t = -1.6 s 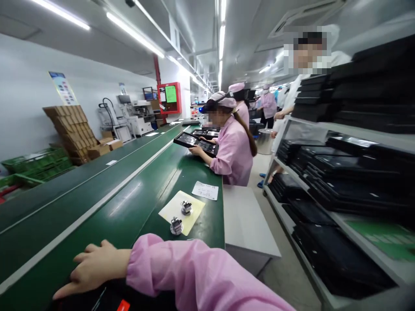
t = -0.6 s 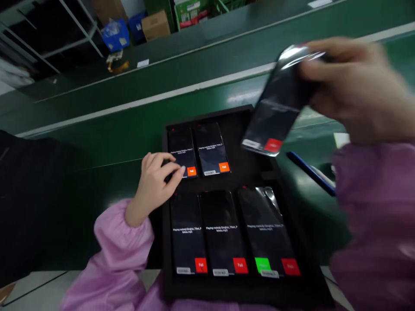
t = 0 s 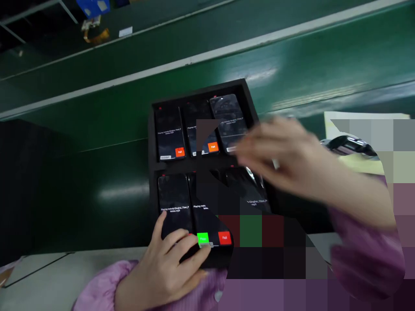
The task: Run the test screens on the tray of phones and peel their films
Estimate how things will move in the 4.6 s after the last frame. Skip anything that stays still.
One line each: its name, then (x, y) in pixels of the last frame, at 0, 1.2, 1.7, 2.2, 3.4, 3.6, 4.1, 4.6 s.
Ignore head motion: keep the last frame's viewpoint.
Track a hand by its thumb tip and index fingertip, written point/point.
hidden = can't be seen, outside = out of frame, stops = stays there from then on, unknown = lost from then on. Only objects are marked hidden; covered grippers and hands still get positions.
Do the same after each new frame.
black smartphone: (230, 123) (239, 118) (232, 123) stops
black smartphone: (170, 132) (170, 132) (163, 126) (167, 132) stops
black smartphone: (200, 128) (200, 128) (200, 128) (202, 119) (203, 135) stops
left hand: (202, 258)/(208, 244) (156, 121)/(158, 118) (162, 110)/(146, 101) (168, 115)/(154, 105) (164, 166)/(163, 154) (169, 187)/(165, 172) (203, 203)/(201, 194) (159, 203)/(162, 192)
right hand: (235, 156)/(227, 153) (226, 81)/(229, 86) (199, 111)/(200, 101) (198, 103)/(194, 85) (250, 180)/(243, 173) (244, 190)/(239, 172) (245, 192)/(237, 182) (241, 191)/(233, 184)

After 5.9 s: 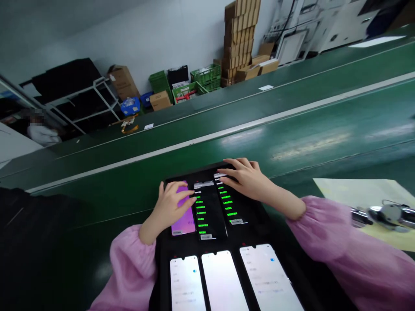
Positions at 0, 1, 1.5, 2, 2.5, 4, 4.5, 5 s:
black foam phone tray: (215, 244) (215, 244) (215, 244) (215, 244) (215, 244) (218, 221) (273, 143) (303, 145)
black smartphone: (232, 199) (232, 199) (232, 199) (232, 199) (232, 199) (244, 186) (350, 123) (310, 113)
black smartphone: (183, 210) (183, 210) (183, 210) (183, 210) (183, 210) (181, 191) (282, 115) (258, 128)
black smartphone: (210, 210) (210, 210) (210, 210) (210, 210) (210, 210) (212, 189) (311, 119) (268, 138)
left hand: (190, 197)/(192, 194) (178, 201)/(172, 188) (179, 203)/(174, 192) (180, 204)/(174, 193) (178, 203)/(168, 193) (154, 268)/(156, 234) (179, 190)/(175, 182) (167, 232)/(162, 217)
right hand: (221, 177)/(218, 171) (222, 186)/(219, 183) (212, 190)/(210, 183) (199, 196)/(196, 191) (238, 179)/(231, 183) (308, 241)/(278, 222) (339, 148)/(322, 148) unknown

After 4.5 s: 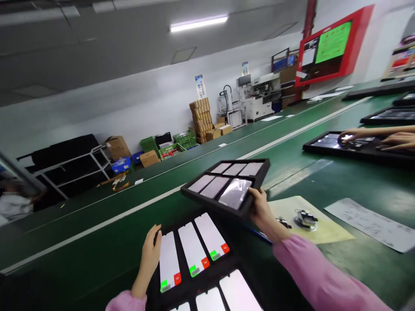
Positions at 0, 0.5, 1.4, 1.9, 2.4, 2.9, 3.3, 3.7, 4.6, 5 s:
black foam phone tray: (226, 184) (244, 183) stops
black foam phone tray: (202, 281) (203, 290) (195, 269) stops
black smartphone: (251, 169) (236, 165) hidden hidden hidden hidden hidden hidden hidden hidden
black smartphone: (221, 168) (214, 176) hidden hidden hidden hidden hidden hidden hidden hidden
black smartphone: (235, 168) (222, 181) hidden hidden hidden hidden hidden hidden hidden hidden
clear screen film: hidden hidden (233, 293) (233, 293) (233, 293) (233, 293) outside (240, 303) (224, 268) (227, 272)
left hand: (164, 230)/(162, 227) (156, 284)/(151, 271) (186, 286)/(183, 282) (192, 278)/(188, 286) (204, 292)/(201, 278) outside outside (208, 284)/(220, 271) (193, 299)/(194, 302) outside

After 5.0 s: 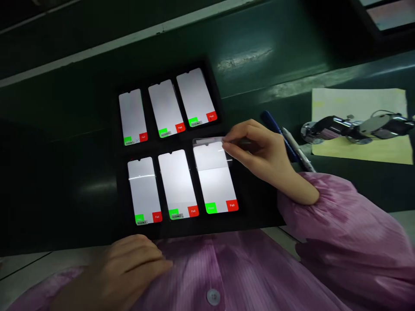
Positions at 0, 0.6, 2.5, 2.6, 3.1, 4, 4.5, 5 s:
clear screen film: (210, 154) (215, 178) stops
clear screen film: (178, 184) (160, 218) (179, 183) stops
clear screen film: (145, 190) (145, 190) (120, 217) (128, 208) (132, 152) (135, 155) (146, 189) (146, 189)
left hand: (149, 264)/(171, 265) (115, 219)/(123, 222) (77, 211)/(86, 212) (85, 193)/(92, 196) (122, 161)/(129, 160) (125, 216)/(134, 200) (125, 241)/(132, 224) (110, 179)/(109, 161)
right hand: (222, 145)/(224, 145) (197, 237)/(188, 236) (147, 242)/(143, 236) (149, 234)/(148, 231) (127, 151)/(133, 152) (129, 153)/(136, 151) (168, 234)/(168, 217) (244, 161)/(231, 145)

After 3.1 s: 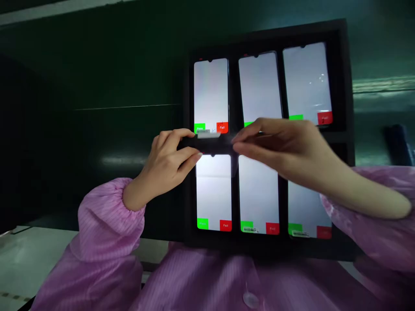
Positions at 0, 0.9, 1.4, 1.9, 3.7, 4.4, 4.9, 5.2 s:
black foam phone tray: (261, 143) (261, 143) (261, 143) (266, 142) (268, 166) stops
clear screen film: (213, 145) (217, 150) (218, 193) (218, 193) hidden hidden hidden hidden
clear screen film: (307, 84) (307, 84) (307, 84) (307, 84) (315, 141) (292, 87) (287, 96) (296, 107)
left hand: (197, 154)/(198, 153) (190, 220)/(203, 204) (188, 248)/(204, 234) (183, 176)/(177, 151) (283, 118)/(316, 122) (266, 74)/(258, 78) (278, 107)/(289, 110) unknown
right hand: (232, 148)/(233, 150) (241, 152)/(247, 150) (276, 267)/(261, 239) outside/(374, 165) (408, 151)/(347, 156) (363, 48)/(350, 57) (369, 61)/(351, 72) unknown

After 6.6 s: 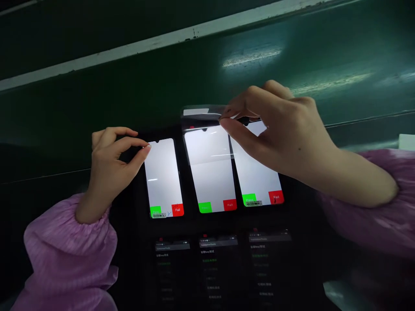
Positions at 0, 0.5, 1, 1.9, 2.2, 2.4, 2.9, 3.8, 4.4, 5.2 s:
clear screen film: (206, 134) (206, 137) (208, 174) stops
clear screen film: (163, 178) (163, 178) (130, 212) (153, 127) (152, 128) (154, 133) (156, 141) (159, 153) (161, 154) (166, 178)
left hand: (146, 144)/(146, 146) (137, 216)/(143, 206) (91, 207)/(100, 212) (116, 140)/(137, 140) (119, 140)/(142, 140) (132, 141)/(149, 141) (138, 212)/(154, 196) (150, 224)/(164, 203) (139, 235)/(151, 225) (148, 240)/(156, 219)
right hand: (227, 119)/(222, 121) (219, 126)/(214, 127) (187, 238)/(180, 235) (148, 120)/(154, 121) (149, 127)/(153, 128) (154, 135)/(156, 135) (157, 142)/(160, 144) (158, 158)/(163, 159) (162, 156)/(167, 159) (217, 238)/(210, 213)

